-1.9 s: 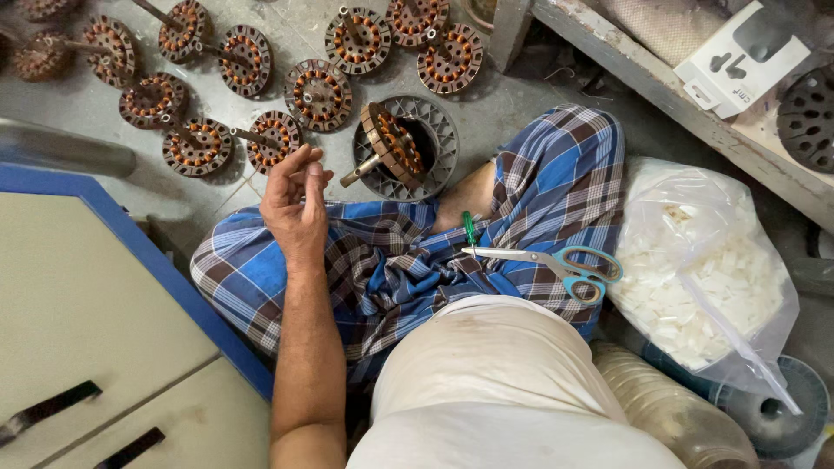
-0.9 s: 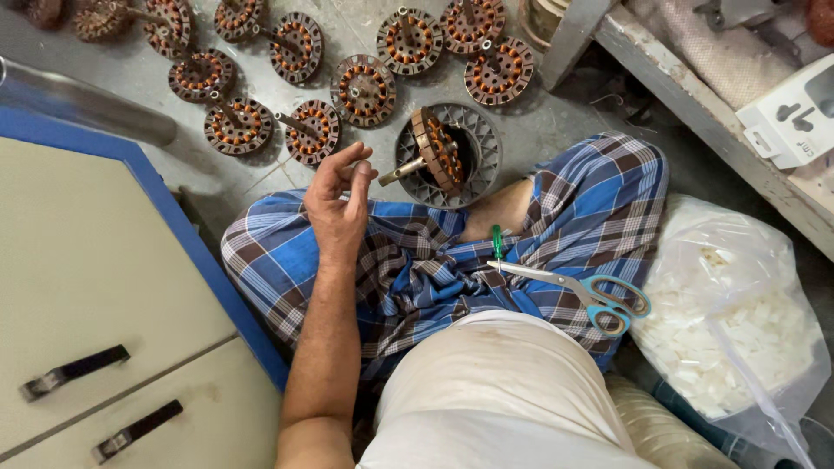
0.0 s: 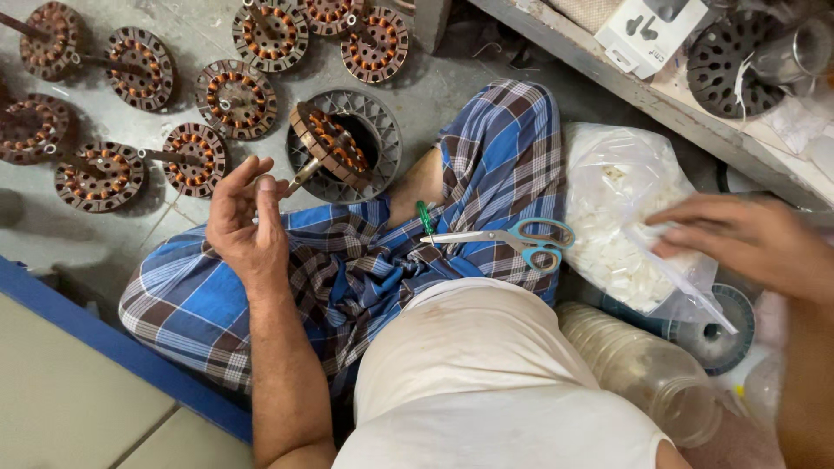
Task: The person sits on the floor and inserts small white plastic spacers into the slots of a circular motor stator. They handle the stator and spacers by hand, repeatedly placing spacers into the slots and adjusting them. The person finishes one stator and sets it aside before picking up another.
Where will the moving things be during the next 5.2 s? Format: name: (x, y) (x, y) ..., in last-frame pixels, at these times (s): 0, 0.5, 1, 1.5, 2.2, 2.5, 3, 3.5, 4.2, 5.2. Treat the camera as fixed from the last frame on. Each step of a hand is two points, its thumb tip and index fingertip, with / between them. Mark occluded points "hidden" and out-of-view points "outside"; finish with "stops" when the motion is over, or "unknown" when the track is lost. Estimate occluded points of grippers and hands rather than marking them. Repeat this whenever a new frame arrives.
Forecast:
copper-wound motor stator with shaft: (331, 145) (331, 145) (331, 145) (331, 145) (331, 145) (331, 145) (343, 141) (352, 146) stops
small white plastic spacer: hidden hidden hidden (532, 157) (409, 224) (389, 222) (350, 157) (342, 146) (343, 150) hidden
left hand: (266, 182)/(253, 163) (265, 178)/(253, 161) (266, 191)/(252, 176) (408, 231)/(409, 212) (409, 231)/(412, 222) (385, 231)/(377, 221) (313, 160)/(299, 135) (326, 168)/(294, 106) (326, 161)/(297, 109) (339, 166)/(333, 155)
right hand: (666, 235)/(642, 221) (528, 170)/(512, 146) (543, 152)/(539, 138) (536, 168)/(539, 147) (423, 231)/(407, 212) (404, 221)/(393, 207) (363, 159)/(357, 148) (354, 150)/(345, 138) stops

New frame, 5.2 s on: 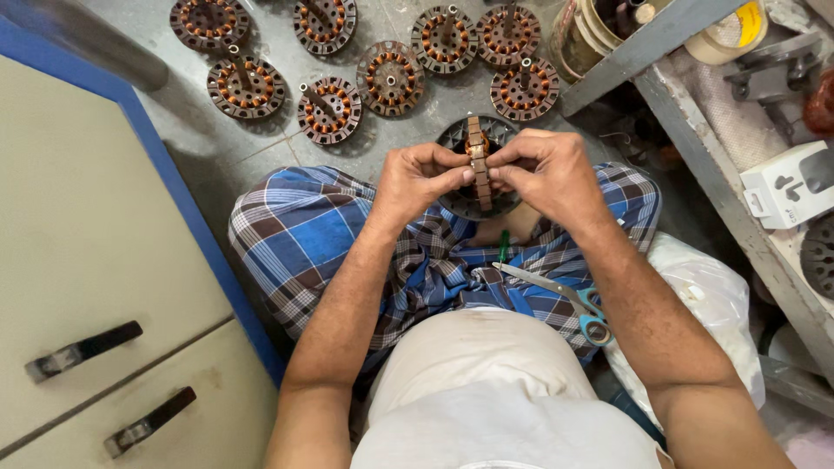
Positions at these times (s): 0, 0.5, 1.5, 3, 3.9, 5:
small white plastic spacer: hidden hidden (613, 236) (511, 234) (499, 172) (493, 171)
left hand: (468, 174)/(465, 162) (465, 164)/(460, 149) (496, 219)/(480, 116) (508, 232)/(505, 223) (479, 186)/(486, 121) (477, 178)/(483, 126)
right hand: (498, 168)/(491, 159) (494, 162)/(496, 141) (613, 243)/(622, 229) (518, 230)/(518, 218) (503, 179)/(504, 170) (505, 180)/(504, 167)

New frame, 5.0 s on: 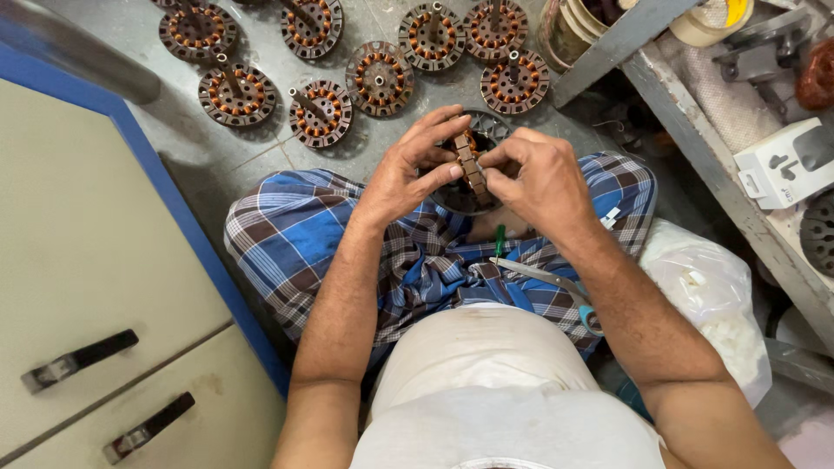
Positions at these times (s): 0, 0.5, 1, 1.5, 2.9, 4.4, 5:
small white plastic spacer: hidden hidden hidden hidden hidden (567, 239) (553, 258)
left hand: (463, 172)/(466, 120) (458, 170)/(447, 128) (462, 177)/(455, 159) (458, 173)/(454, 157) (453, 153)/(439, 111) (561, 254)/(565, 239) (546, 264)/(542, 251)
right hand: (492, 173)/(490, 160) (490, 167)/(482, 149) (486, 167)/(481, 154) (486, 160)/(481, 151) (634, 210)/(634, 197) (573, 242)/(578, 232) (562, 256)/(570, 238)

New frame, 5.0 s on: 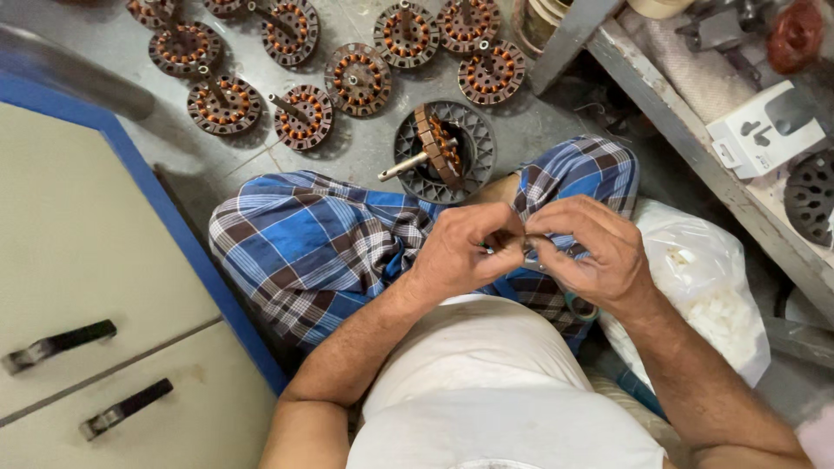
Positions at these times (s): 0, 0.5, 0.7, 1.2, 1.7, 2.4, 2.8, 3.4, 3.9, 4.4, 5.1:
small white plastic spacer: (525, 240) (493, 190) (468, 161) (460, 152) (459, 151) (457, 154) (457, 153) (456, 151) (455, 150) hidden hidden
left hand: (519, 247)/(514, 234) (467, 194)/(463, 187) (430, 158)/(422, 102) (447, 168)/(439, 108) (446, 168)/(441, 111) (437, 157)/(437, 113) (438, 155)/(437, 111) (443, 166)/(433, 150) (442, 163)/(436, 148) (441, 160)/(436, 149) (472, 205)/(437, 95)
right hand: (534, 237)/(538, 218) (503, 196)/(498, 172) (476, 171)/(473, 151) (466, 159)/(467, 150) (468, 162)/(468, 153) (467, 155)/(464, 142) (467, 153)/(461, 140) (466, 157)/(459, 145) (466, 148)/(460, 141) (460, 154)/(460, 141) (616, 223)/(619, 207)

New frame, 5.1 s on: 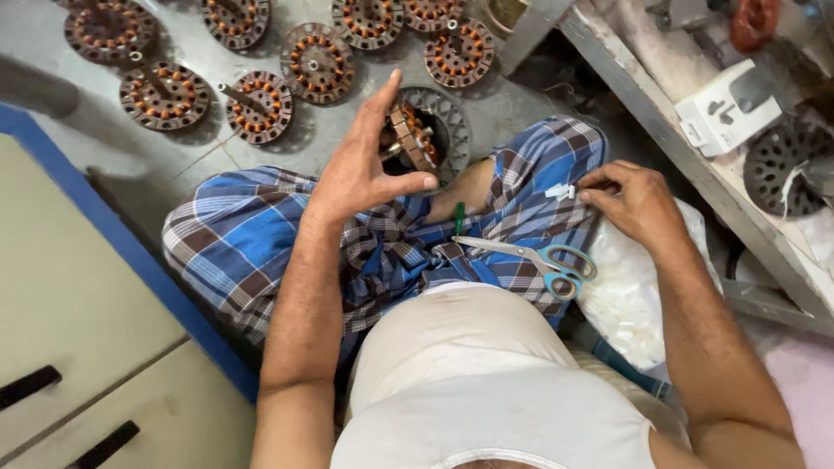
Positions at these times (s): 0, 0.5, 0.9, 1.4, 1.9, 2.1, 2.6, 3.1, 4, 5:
copper-wound motor stator with shaft: (413, 139) (429, 137) (432, 134) (442, 129) (449, 130) (450, 129) (447, 128) (448, 129) (445, 130) (421, 138)
green-handled screwdriver: (459, 219) (459, 219) (459, 219) (459, 219) (461, 208) (462, 204) (501, 149) (481, 148) (527, 156) (492, 270)
left hand: (440, 190)/(395, 72) (451, 183)/(408, 70) (454, 181)/(407, 69) (454, 179)/(423, 67) (455, 179)/(431, 65) (453, 178)/(432, 65) (452, 173)/(431, 64) (452, 173)/(431, 64) (450, 180)/(428, 78) (423, 177)/(406, 84)
right hand: (583, 198)/(585, 182) (565, 200)/(576, 181) (581, 192)/(581, 178) (581, 190)/(584, 179) (444, 221)/(458, 182) (462, 223)/(462, 201) (491, 153)/(497, 123) (479, 152)/(476, 121) (516, 171)/(529, 108) (468, 170)/(467, 156)

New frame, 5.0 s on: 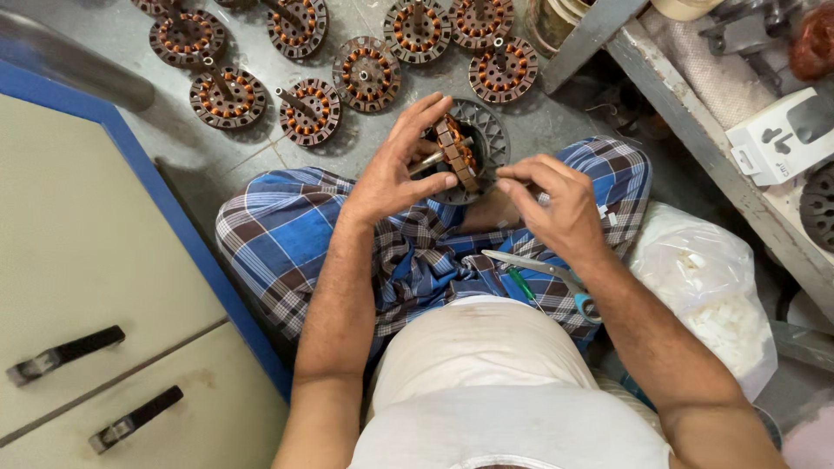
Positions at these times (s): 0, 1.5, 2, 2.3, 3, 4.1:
small white plastic spacer: hidden hidden (608, 222) (569, 228) (495, 235) (467, 158)
left hand: (457, 189)/(448, 100) (440, 171)/(440, 107) (407, 130)/(407, 102) (510, 242)/(509, 221) (489, 242)/(483, 234) (450, 177)/(437, 108)
right hand: (502, 184)/(501, 171) (592, 186)/(585, 176) (609, 233)/(608, 217) (580, 231)/(578, 222) (508, 239)/(503, 225) (476, 166)/(476, 157)

